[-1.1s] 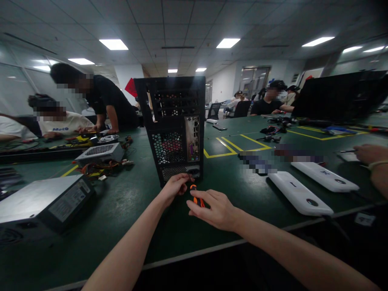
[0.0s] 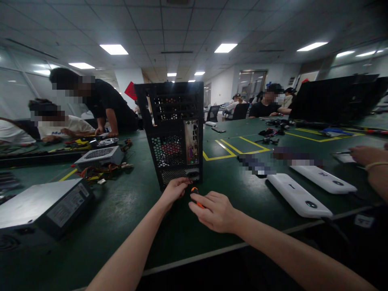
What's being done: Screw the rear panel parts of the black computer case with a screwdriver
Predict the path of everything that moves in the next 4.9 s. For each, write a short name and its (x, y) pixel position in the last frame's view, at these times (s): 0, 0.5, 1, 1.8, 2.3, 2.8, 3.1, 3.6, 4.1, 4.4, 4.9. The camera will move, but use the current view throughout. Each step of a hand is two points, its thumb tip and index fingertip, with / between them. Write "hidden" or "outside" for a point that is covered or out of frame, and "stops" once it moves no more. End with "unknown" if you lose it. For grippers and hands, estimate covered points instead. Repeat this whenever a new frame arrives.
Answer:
right hand: (199, 215)/(190, 208) (198, 208)/(196, 200) (196, 216)/(191, 207) (196, 213)/(197, 208) (197, 212)/(193, 205) (197, 214)/(191, 205) (197, 208)/(196, 201) (197, 209)/(192, 204) stops

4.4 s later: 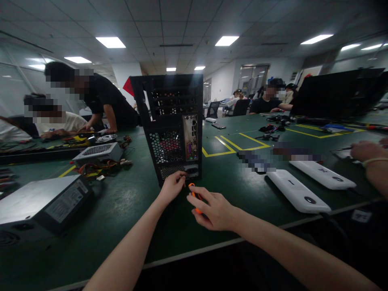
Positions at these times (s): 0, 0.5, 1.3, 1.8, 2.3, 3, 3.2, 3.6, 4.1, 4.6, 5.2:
right hand: (194, 212)/(189, 199) (195, 211)/(189, 201) (197, 203)/(191, 195) (196, 208)/(192, 199) (194, 211)/(192, 197) (194, 218)/(187, 200) (193, 219)/(191, 204) (191, 221)/(188, 206) (194, 206)/(188, 200) (198, 201)/(190, 199) (197, 202)/(190, 199)

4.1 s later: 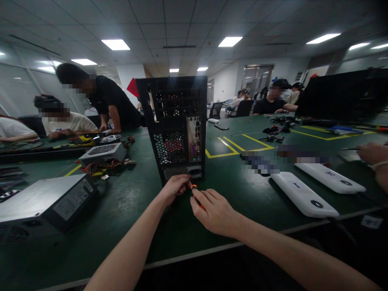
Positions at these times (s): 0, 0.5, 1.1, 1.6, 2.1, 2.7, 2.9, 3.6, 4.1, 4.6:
orange and black screwdriver: (197, 196) (199, 193) (200, 195) (200, 191) (201, 188) (198, 189) (199, 193) stops
left hand: (189, 179)/(193, 179) (190, 178)/(193, 178) (189, 178)/(193, 179) (189, 180)/(193, 177) (184, 183)/(187, 182) (188, 188)/(193, 178) stops
right hand: (198, 208)/(191, 201) (201, 203)/(194, 200) (200, 203)/(194, 201) (202, 200)/(197, 196) (202, 196)/(201, 192) (200, 200)/(195, 193) (200, 202)/(194, 194) (199, 202)/(194, 192) (198, 205)/(193, 195) (201, 202)/(198, 196)

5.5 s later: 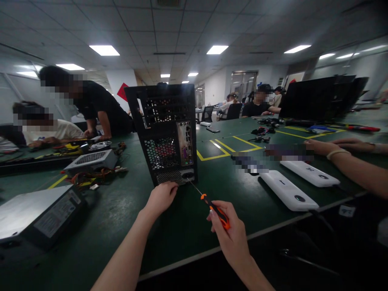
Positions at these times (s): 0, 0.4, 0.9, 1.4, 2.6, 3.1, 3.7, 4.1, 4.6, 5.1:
orange and black screwdriver: (210, 205) (210, 202) (210, 205) (200, 208) (198, 207) (208, 201) (208, 198) stops
left hand: (177, 188)/(181, 187) (180, 192)/(178, 193) (180, 179)/(180, 181) (176, 175)/(179, 175) (182, 179)/(183, 182) (190, 183)/(192, 179) stops
right hand: (213, 212)/(213, 204) (214, 210)/(213, 205) (215, 215)/(215, 206) (206, 226)/(204, 211) (202, 224)/(199, 211) (211, 213)/(208, 203) (210, 207)/(208, 199) (210, 206)/(208, 197) stops

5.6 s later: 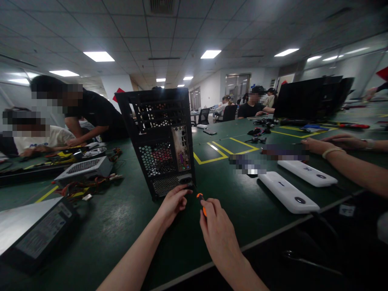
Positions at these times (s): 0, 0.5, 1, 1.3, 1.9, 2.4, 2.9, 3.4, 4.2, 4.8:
left hand: (188, 190)/(190, 185) (187, 190)/(189, 185) (178, 186)/(179, 182) (143, 177)/(138, 169) (146, 175)/(146, 171) (140, 174)/(140, 172) unknown

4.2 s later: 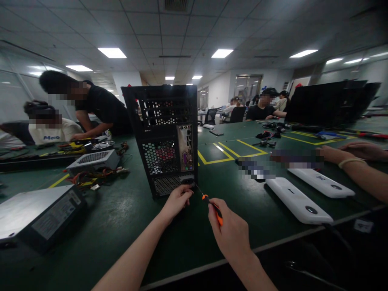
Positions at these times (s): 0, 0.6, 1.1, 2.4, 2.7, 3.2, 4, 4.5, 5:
left hand: (192, 192)/(194, 188) (193, 189)/(194, 186) (190, 188)/(193, 184) (202, 189)/(205, 191) (202, 188)/(200, 194) (202, 187)/(200, 194) (197, 188)/(197, 184) (195, 187)/(198, 185) (201, 188)/(201, 192)
right hand: (211, 208)/(209, 203) (208, 212)/(203, 207) (204, 213)/(202, 204) (203, 213)/(200, 205) (204, 218)/(196, 208) (204, 213)/(199, 204) (206, 203)/(202, 192) (208, 204)/(207, 197) (203, 210)/(205, 201)

